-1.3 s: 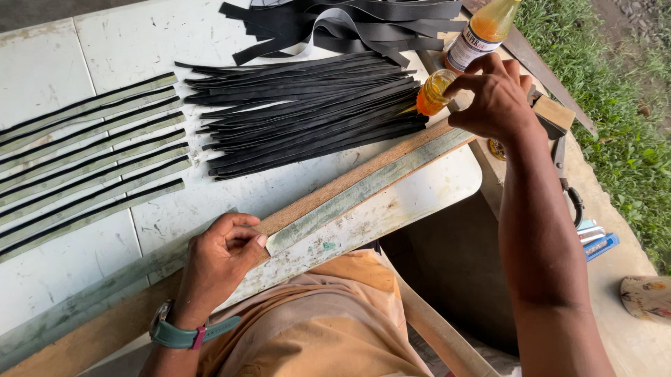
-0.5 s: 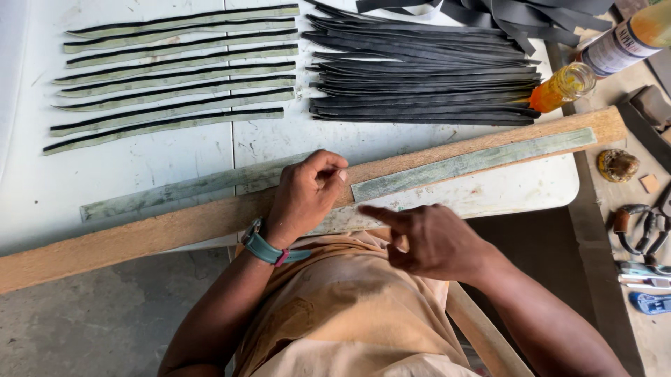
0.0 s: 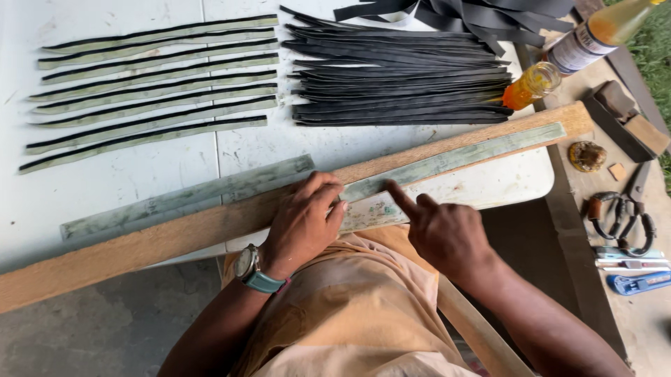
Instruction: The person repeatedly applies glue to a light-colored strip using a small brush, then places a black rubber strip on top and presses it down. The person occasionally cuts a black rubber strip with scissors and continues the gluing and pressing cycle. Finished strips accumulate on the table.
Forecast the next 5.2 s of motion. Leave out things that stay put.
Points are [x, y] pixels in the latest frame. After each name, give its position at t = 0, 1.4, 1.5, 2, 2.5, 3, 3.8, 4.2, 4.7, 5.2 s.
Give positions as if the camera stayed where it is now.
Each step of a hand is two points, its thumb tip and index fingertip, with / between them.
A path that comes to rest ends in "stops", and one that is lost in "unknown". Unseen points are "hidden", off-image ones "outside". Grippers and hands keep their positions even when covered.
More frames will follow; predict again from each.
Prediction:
pale green glue-coated strip: [453, 159] [474, 167] [493, 164] [407, 140] [223, 166] [179, 189] [138, 210] [292, 165] stops
left hand: [344, 206]/[340, 192] [336, 211]/[324, 180] [355, 207]/[344, 174] [286, 134]/[275, 111] [91, 173]/[87, 164] [8, 213]/[11, 205] outside outside outside [249, 66]/[249, 58]
right hand: [410, 223]/[391, 188] [532, 199]/[533, 160] [506, 207]/[522, 147] [408, 155]/[391, 72] [329, 160]/[294, 104] [331, 155]/[297, 112] [310, 161]/[274, 117] [308, 162]/[268, 116] [309, 156]/[271, 111] [421, 154]/[416, 101]

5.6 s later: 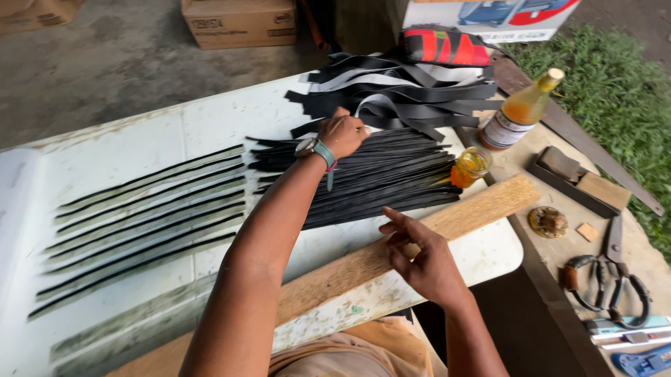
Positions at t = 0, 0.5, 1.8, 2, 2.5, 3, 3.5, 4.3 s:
white-faced flexible strip: [377, 101] hidden [413, 246] [423, 248] [426, 254] stops
left hand: [366, 132]/[362, 128] [388, 129]/[399, 132] [312, 300]/[313, 294] [324, 296]/[318, 290] [327, 299]/[321, 279] [332, 305]/[325, 281] [328, 299]/[322, 278] [328, 302]/[324, 283]
right hand: [394, 253]/[389, 210] [424, 200]/[517, 132] [556, 191]/[559, 172] [549, 197]/[558, 179] [552, 190]/[554, 148] [501, 204]/[471, 177] [569, 244]/[556, 167] [528, 284]/[514, 214]

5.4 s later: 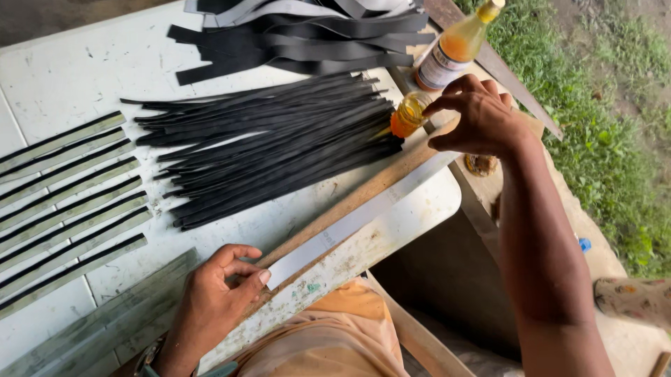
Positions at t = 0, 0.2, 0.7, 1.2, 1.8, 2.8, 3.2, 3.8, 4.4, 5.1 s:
left hand: [270, 270]/[260, 251] [266, 269]/[258, 247] [267, 269]/[255, 246] [268, 270]/[254, 247] [273, 270]/[257, 244] [265, 268]/[253, 249] [262, 285]/[255, 257] [261, 283]/[255, 258] [256, 285]/[253, 259] [258, 277]/[251, 249]
right hand: [438, 147]/[430, 114] [494, 174]/[490, 115] [492, 189]/[480, 132] [404, 277]/[388, 204] [362, 312]/[345, 257] [316, 330]/[283, 290] [434, 223]/[415, 187] [477, 148]/[463, 129] [400, 148]/[401, 115] [507, 186]/[486, 125]

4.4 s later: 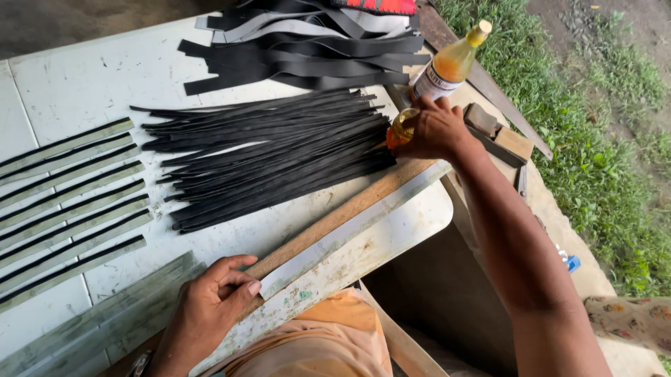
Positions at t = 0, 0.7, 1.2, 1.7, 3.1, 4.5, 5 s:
white-faced flexible strip: [356, 224] [356, 224] [356, 224] [356, 224] [372, 210] [361, 218] [359, 223]
left hand: [256, 284]/[254, 259] [259, 277]/[253, 250] [256, 279]/[245, 252] [263, 273]/[245, 246] [279, 287]/[274, 272] [267, 283]/[265, 271] [264, 279]/[263, 273]
right hand: [398, 158]/[400, 127] [498, 195]/[479, 137] [459, 216]/[445, 161] [386, 281]/[358, 210] [376, 252]/[353, 212] [418, 145]/[416, 131] [418, 144]/[416, 130]

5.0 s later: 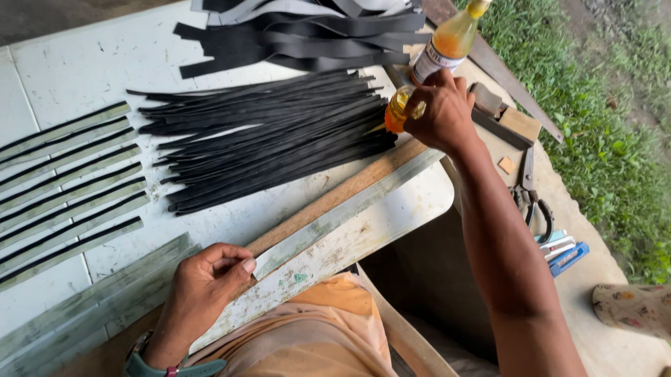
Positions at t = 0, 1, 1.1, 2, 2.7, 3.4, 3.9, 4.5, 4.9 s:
left hand: [252, 266]/[253, 260] [253, 265]/[244, 248] [253, 263]/[245, 247] [258, 254]/[258, 245] [257, 255]/[247, 237] [254, 261]/[241, 242] [248, 258]/[239, 237] [247, 256]/[231, 234] [245, 253]/[231, 233]
right hand: [411, 129]/[409, 114] [398, 233]/[384, 173] [389, 246]/[371, 185] [405, 135]/[407, 103] [446, 213]/[432, 142] [359, 269]/[336, 211] [404, 130]/[407, 113] [372, 253]/[368, 181] [302, 314]/[272, 239]

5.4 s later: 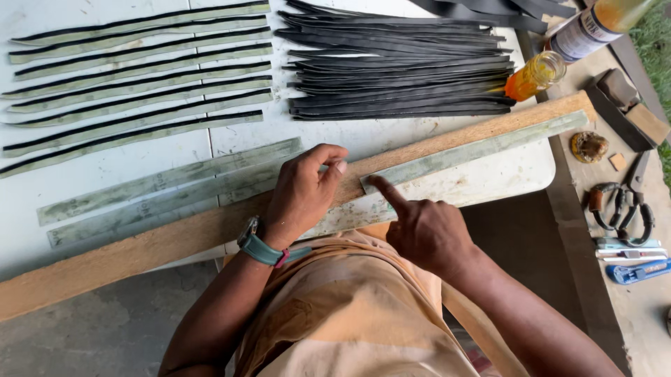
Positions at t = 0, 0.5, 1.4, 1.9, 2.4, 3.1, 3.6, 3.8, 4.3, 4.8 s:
white-faced flexible strip: [474, 150] [474, 150] [473, 146] [460, 160] [447, 162] [366, 119] [175, 133] [160, 143] [148, 145] [148, 145]
left hand: [343, 161]/[342, 150] [345, 177]/[349, 169] [365, 191]/[362, 178] [355, 195]/[346, 181] [348, 197]/[340, 182] [276, 124]/[264, 92] outside outside outside [88, 56]/[97, 53]
right hand: [394, 225]/[373, 171] [408, 220]/[389, 171] [441, 203]/[429, 152] [547, 176]/[554, 128] [565, 171]/[575, 131] [420, 140]/[414, 49] [305, 117]/[258, 65] [294, 122]/[250, 75] [331, 115]/[308, 59] [437, 130]/[472, 75]

